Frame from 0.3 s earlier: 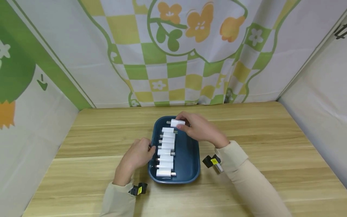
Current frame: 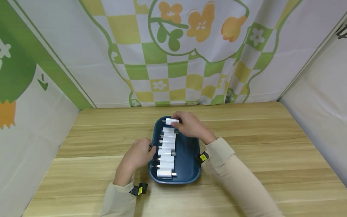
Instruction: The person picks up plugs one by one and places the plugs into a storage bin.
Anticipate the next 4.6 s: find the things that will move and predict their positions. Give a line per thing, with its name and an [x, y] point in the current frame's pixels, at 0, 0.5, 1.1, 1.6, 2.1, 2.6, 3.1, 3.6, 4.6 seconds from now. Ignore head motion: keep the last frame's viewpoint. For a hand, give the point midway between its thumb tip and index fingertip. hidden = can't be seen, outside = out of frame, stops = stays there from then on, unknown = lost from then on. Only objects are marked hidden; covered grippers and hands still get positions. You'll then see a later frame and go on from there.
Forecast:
right hand: [167, 121] [165, 122] [163, 123] [165, 124] [166, 124] [167, 122] [176, 124] [198, 136] [212, 163]

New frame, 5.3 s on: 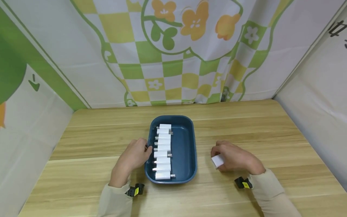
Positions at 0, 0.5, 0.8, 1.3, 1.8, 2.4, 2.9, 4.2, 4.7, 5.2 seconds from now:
white charger plug: [218, 160] [214, 154] [205, 154] [181, 160] [177, 166] [177, 167] [183, 164] stops
dark blue storage bin: [171, 149] [171, 149] [171, 149] [171, 149] [171, 149] [171, 149] [171, 149] [173, 148] [181, 141] [183, 135]
left hand: [147, 149] [146, 149] [147, 149] [147, 149] [147, 149] [146, 149] [147, 149] [148, 152] [156, 144] [157, 139]
right hand: [209, 162] [204, 155] [194, 154] [173, 160] [171, 164] [171, 165] [174, 154] [192, 151] [196, 142] [197, 136]

